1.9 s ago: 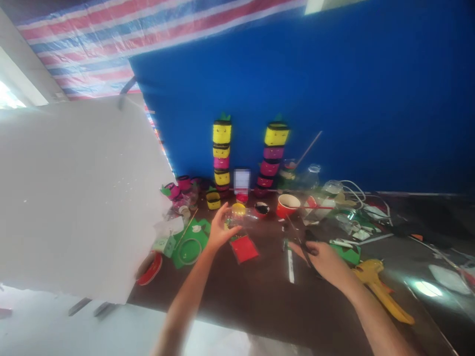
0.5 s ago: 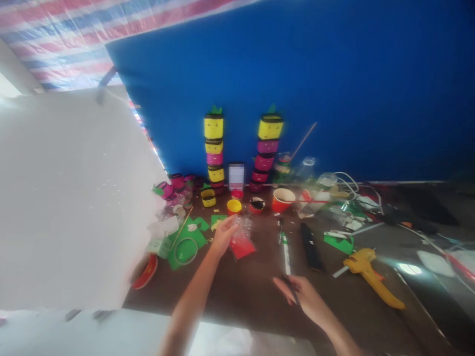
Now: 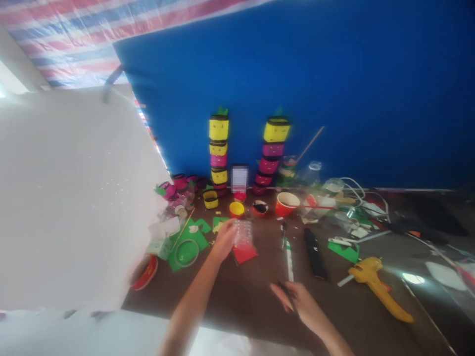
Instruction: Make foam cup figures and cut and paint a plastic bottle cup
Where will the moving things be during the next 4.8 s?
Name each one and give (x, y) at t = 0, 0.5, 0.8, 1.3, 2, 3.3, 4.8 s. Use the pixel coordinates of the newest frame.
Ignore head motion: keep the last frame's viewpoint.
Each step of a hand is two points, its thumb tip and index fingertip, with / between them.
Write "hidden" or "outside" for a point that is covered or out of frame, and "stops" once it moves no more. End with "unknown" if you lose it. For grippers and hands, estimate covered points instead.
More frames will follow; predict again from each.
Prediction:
clear plastic bottle cup: (243, 233) (243, 230) (250, 237) (255, 244) (256, 245) (259, 247) (236, 219)
black-handled scissors: (282, 288) (265, 283) (268, 276) (270, 272) (271, 274) (280, 273) (267, 245)
left hand: (236, 228)/(237, 219) (236, 229)/(235, 220) (245, 237)/(239, 222) (250, 243)/(246, 227) (250, 244)/(247, 230) (257, 253)/(248, 233) (241, 228)/(232, 224)
right hand: (270, 283)/(285, 302) (255, 280)/(266, 299) (258, 272)/(267, 292) (262, 270)/(269, 289) (263, 276)/(269, 288) (271, 269)/(281, 289) (257, 244)/(260, 248)

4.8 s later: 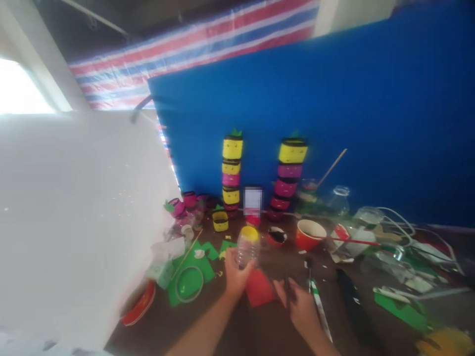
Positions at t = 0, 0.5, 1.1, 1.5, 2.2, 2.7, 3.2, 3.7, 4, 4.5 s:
clear plastic bottle cup: (248, 247) (253, 259) (263, 271) stops
black-handled scissors: (286, 286) (297, 291) (292, 289) (292, 293) (290, 294) (292, 291) stops
left hand: (253, 259)/(242, 253) (260, 268)/(245, 257) (260, 284)/(250, 259) (261, 285)/(252, 258) (263, 285)/(252, 258) (258, 280)/(252, 256) (255, 281)/(251, 258) (254, 279)/(250, 256) (253, 277)/(249, 256) (254, 278)/(253, 259)
right hand: (274, 283)/(277, 289) (283, 283)/(287, 292) (283, 289)/(286, 296) (282, 293)/(285, 299) (279, 291)/(288, 310) (284, 292)/(293, 304) (281, 293)/(292, 309) (278, 290)/(287, 307) stops

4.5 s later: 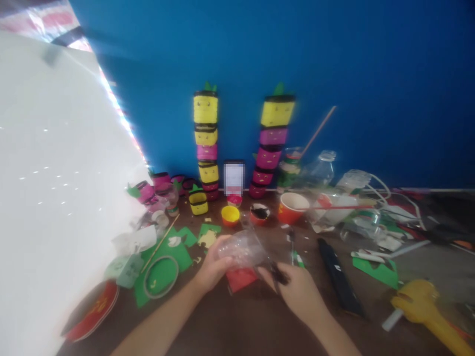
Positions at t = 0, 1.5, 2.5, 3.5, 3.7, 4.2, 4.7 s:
clear plastic bottle cup: (242, 250) (246, 261) (242, 265) (212, 222) (213, 226) (228, 241) (243, 257)
left hand: (234, 260)/(234, 239) (231, 258)/(244, 252) (226, 247)/(246, 267) (216, 233)/(208, 220) (218, 235)/(211, 220) (211, 233)/(232, 245) (223, 246)/(237, 251)
right hand: (260, 269)/(273, 285) (263, 275)/(279, 290) (272, 266)/(285, 284) (264, 268)/(277, 284) (264, 267)/(277, 284) (264, 265)/(274, 279) (260, 276)/(270, 287)

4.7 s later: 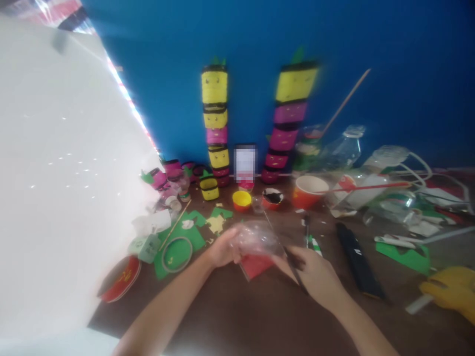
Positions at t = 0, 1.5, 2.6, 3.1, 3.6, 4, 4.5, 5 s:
clear plastic bottle cup: (255, 239) (219, 204) (222, 200) (236, 165) (237, 168) (238, 171) (242, 176) (238, 217)
black-handled scissors: (286, 253) (280, 252) (280, 253) (281, 253) (282, 252) (284, 250) (306, 246) (289, 240)
left hand: (236, 228)/(249, 233) (213, 211)/(218, 204) (227, 211)/(217, 203) (245, 181)/(228, 174) (247, 184)/(229, 176) (248, 189)/(229, 179) (252, 197)/(233, 185) (245, 236)/(227, 214)
right hand: (274, 257)/(284, 268) (269, 253)/(284, 271) (268, 253)/(284, 271) (273, 252)/(283, 269) (273, 252)/(285, 270) (275, 251)/(289, 270) (287, 246)/(299, 260) unknown

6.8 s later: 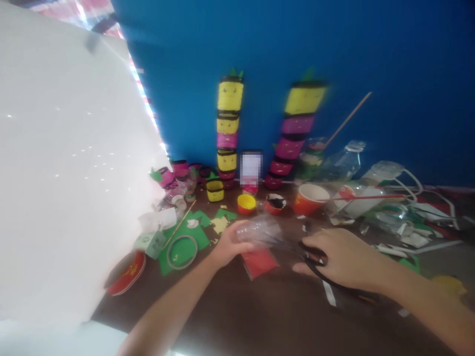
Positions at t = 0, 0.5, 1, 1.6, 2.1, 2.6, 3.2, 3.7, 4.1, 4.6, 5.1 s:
left hand: (255, 248)/(251, 222) (256, 247)/(251, 223) (259, 249)/(252, 223) (257, 247)/(251, 222) (258, 248)/(250, 222) (258, 248)/(250, 221) (252, 238)/(247, 225) (258, 245)/(247, 226) (259, 244)/(247, 226) (257, 244)/(246, 226) (249, 235)/(249, 225)
right hand: (295, 263)/(322, 263) (289, 261)/(318, 266) (287, 259)/(318, 265) (294, 266)/(321, 263) (294, 265)/(319, 265) (290, 262)/(319, 264) (291, 257)/(318, 264) (286, 256)/(312, 265) (284, 257)/(313, 266) (281, 254)/(307, 264) (292, 253)/(320, 261)

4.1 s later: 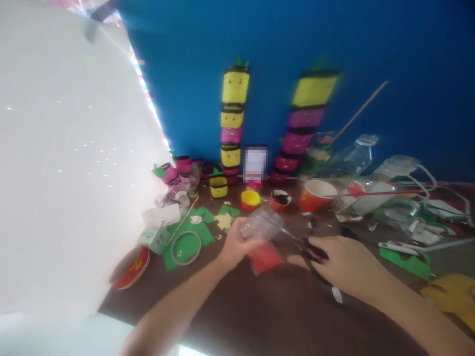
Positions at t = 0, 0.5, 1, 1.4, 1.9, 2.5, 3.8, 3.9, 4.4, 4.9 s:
clear plastic bottle cup: (260, 224) (260, 224) (261, 222) (261, 224) (262, 228) (265, 236) (266, 235) (266, 235) (267, 238) (270, 240)
black-handled scissors: (301, 243) (300, 242) (313, 239) (318, 254) (309, 265) (306, 269) (303, 265) stops
left hand: (264, 241)/(252, 223) (263, 241)/(251, 223) (255, 232)/(254, 221) (255, 233)/(249, 215) (256, 235)/(244, 207) (256, 236)/(252, 215) (256, 236)/(251, 214) (256, 236)/(251, 214) (256, 236)/(252, 216) (260, 240)/(258, 223)
right hand: (291, 254)/(322, 263) (288, 251)/(314, 262) (300, 250)/(328, 258) (310, 266)/(339, 272) (302, 282)/(322, 285) (299, 282)/(329, 285) (296, 284)/(319, 287) stops

